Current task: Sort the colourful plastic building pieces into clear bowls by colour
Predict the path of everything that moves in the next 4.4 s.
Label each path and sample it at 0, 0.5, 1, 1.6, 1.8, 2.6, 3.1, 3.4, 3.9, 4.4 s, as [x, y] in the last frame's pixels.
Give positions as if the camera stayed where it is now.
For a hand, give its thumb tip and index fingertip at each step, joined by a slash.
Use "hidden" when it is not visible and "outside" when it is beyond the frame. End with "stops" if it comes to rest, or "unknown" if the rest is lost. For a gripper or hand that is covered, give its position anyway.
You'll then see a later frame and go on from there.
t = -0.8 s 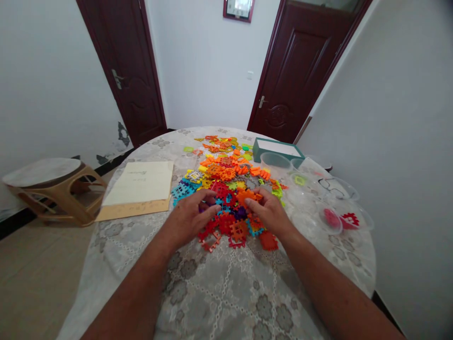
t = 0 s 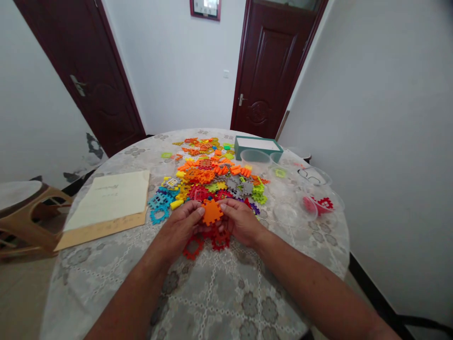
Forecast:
bright orange gear piece: [212, 212] [204, 213] [203, 215] [199, 205] [200, 205] [202, 207] [218, 205] [273, 177] [301, 171] [284, 180]
left hand: [208, 208]/[207, 212] [204, 214]/[206, 204] [207, 213]/[207, 202] [196, 207]/[194, 196] [195, 207]/[194, 197] [199, 209]/[197, 198] [213, 210]/[209, 198] [205, 215]/[205, 205] [212, 221]/[218, 213] [186, 213]/[189, 208]
right hand: [218, 204]/[215, 207] [216, 219]/[206, 216] [214, 222]/[204, 220] [238, 201]/[233, 195] [246, 197]/[237, 190] [237, 196]/[231, 188] [223, 207]/[221, 200] [276, 182]/[271, 176] [301, 174]/[298, 169] [288, 180]/[284, 176]

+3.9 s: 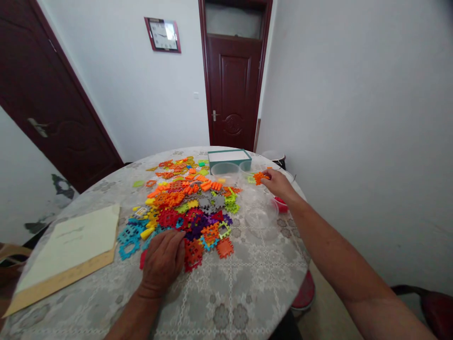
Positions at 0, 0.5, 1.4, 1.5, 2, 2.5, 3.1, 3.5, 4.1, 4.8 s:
bright orange gear piece: [260, 178] [249, 188] [249, 199] [249, 199] [249, 199] [249, 199] [249, 199] [249, 199] [249, 199] hidden
bright orange lattice square piece: [210, 233] [210, 233] [210, 233] [210, 234] [214, 221] [200, 236] [195, 242] [188, 244] [205, 239] [246, 193]
left hand: [181, 243]/[186, 234] [152, 242]/[156, 236] [157, 240]/[162, 235] [158, 240]/[163, 236] [162, 244]/[167, 239] [192, 243]/[194, 227] [191, 243]/[194, 234] [192, 246]/[195, 233] [194, 247]/[196, 230] [172, 237]/[177, 234]
right hand: [263, 179]/[261, 175] [255, 186]/[252, 184] [219, 237]/[209, 229] [217, 241]/[208, 231] [218, 220]/[219, 221] [206, 233]/[209, 235] [205, 237]/[196, 233] [202, 248]/[186, 244] [206, 240]/[202, 231] [250, 186]/[247, 185]

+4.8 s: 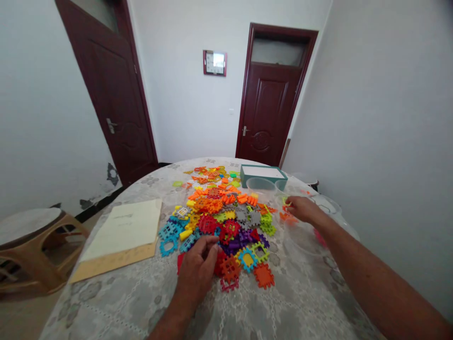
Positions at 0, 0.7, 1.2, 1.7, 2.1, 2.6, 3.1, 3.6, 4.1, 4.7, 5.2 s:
red lattice gear piece: [208, 224] [208, 224] [208, 224] [208, 224] [208, 224] [207, 225] [207, 229] [205, 236] [203, 234] [211, 239] [217, 244]
red ring gear piece: [231, 228] [231, 228] [231, 228] [231, 228] [233, 229] [226, 232] [225, 233] [228, 236] [224, 235] [226, 233] [221, 242]
left hand: [218, 244]/[220, 242] [217, 244]/[221, 242] [211, 242]/[214, 238] [203, 239]/[203, 229] [207, 242]/[209, 231] [210, 242]/[210, 228] [203, 236]/[202, 232] [202, 238]/[203, 230] [201, 235]/[200, 227] [211, 241]/[207, 228] [219, 250]/[215, 231]
right hand: [291, 207]/[287, 205] [264, 240]/[260, 244] [259, 243]/[254, 241] [236, 240]/[230, 228] [233, 239]/[236, 238] [233, 237]/[229, 229] [220, 241]/[221, 228] [226, 245]/[226, 238] [228, 236]/[231, 233] [229, 234]/[228, 230] [226, 239]/[225, 236]

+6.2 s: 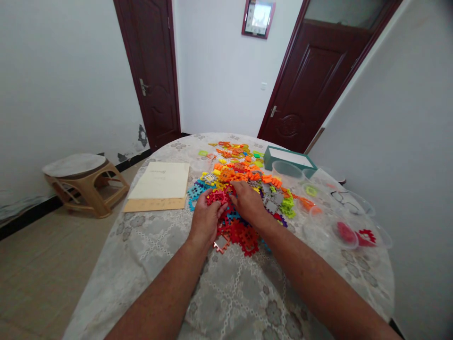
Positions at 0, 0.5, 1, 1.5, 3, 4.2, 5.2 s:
red lattice gear piece: [216, 199] [227, 203] [234, 205] [256, 222] [365, 231] stops
red ring gear piece: [218, 200] [227, 205] [249, 206] [278, 224] [376, 229] hidden hidden
dark orange solid square piece: [281, 253] [281, 253] [281, 253] [281, 253] [281, 253] [266, 211] [266, 210]
dark orange lattice square piece: [248, 238] [248, 238] [248, 238] [248, 238] [248, 238] [259, 238] [246, 216]
left hand: [222, 202]/[214, 188] [232, 207]/[228, 193] [246, 212]/[241, 196] [268, 227]/[256, 200] [255, 242]/[257, 224] [254, 244]/[261, 237] [244, 217]/[243, 217]
right hand: [232, 195]/[229, 184] [252, 201]/[247, 198] [246, 220]/[240, 216] [265, 224]/[264, 213] [303, 246]/[293, 235] [271, 213]/[269, 216] [272, 215]/[267, 216]

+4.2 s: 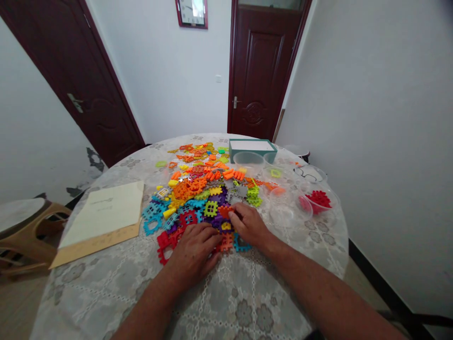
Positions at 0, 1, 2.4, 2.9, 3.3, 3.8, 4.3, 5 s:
dark orange solid square piece: [227, 212] [225, 212] [229, 223] [229, 223] [227, 225] [226, 224] [216, 241] [216, 234]
dark orange lattice square piece: [225, 242] [209, 223] [191, 215] [192, 218] [192, 219] [196, 224] [195, 220] [192, 222]
left hand: [218, 251]/[225, 240] [204, 226]/[204, 225] [191, 216]/[189, 207] [189, 217]/[190, 213] [190, 217]/[190, 212] [191, 222]/[194, 209] [192, 224]/[195, 208] [191, 225]/[197, 220]

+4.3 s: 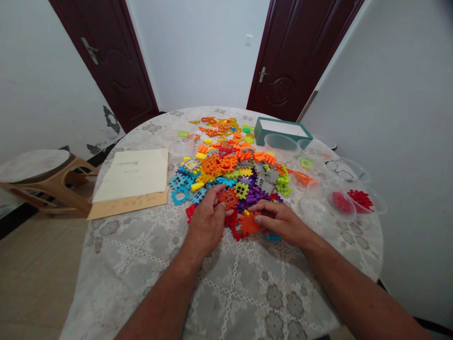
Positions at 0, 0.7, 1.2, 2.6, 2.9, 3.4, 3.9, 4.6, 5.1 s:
dark orange solid square piece: [249, 223] [251, 217] [256, 212] [259, 205] [295, 173] [315, 170] [313, 174] [309, 183] [309, 183]
dark orange lattice square piece: [227, 198] [227, 200] [249, 210] [258, 205] [294, 174] [313, 171] [312, 175] [308, 184] [308, 184]
red solid toothed piece: [231, 216] [231, 216] [231, 216] [231, 216] [231, 216] [231, 216] [231, 216] [230, 217] [240, 222]
left hand: [226, 202]/[229, 186] [228, 203]/[234, 199] [237, 216]/[247, 212] [238, 207]/[235, 188] [231, 203]/[231, 194] [226, 199]/[226, 194] [221, 201]/[225, 194] [227, 220]/[229, 206] [236, 221]/[239, 218]
right hand: [254, 219]/[248, 214] [259, 214]/[255, 210] [260, 208]/[257, 203] [263, 203]/[258, 195] [304, 177]/[298, 167] [323, 168]/[315, 164] [298, 190]/[287, 187] [248, 229]/[246, 224] [245, 225]/[239, 218]

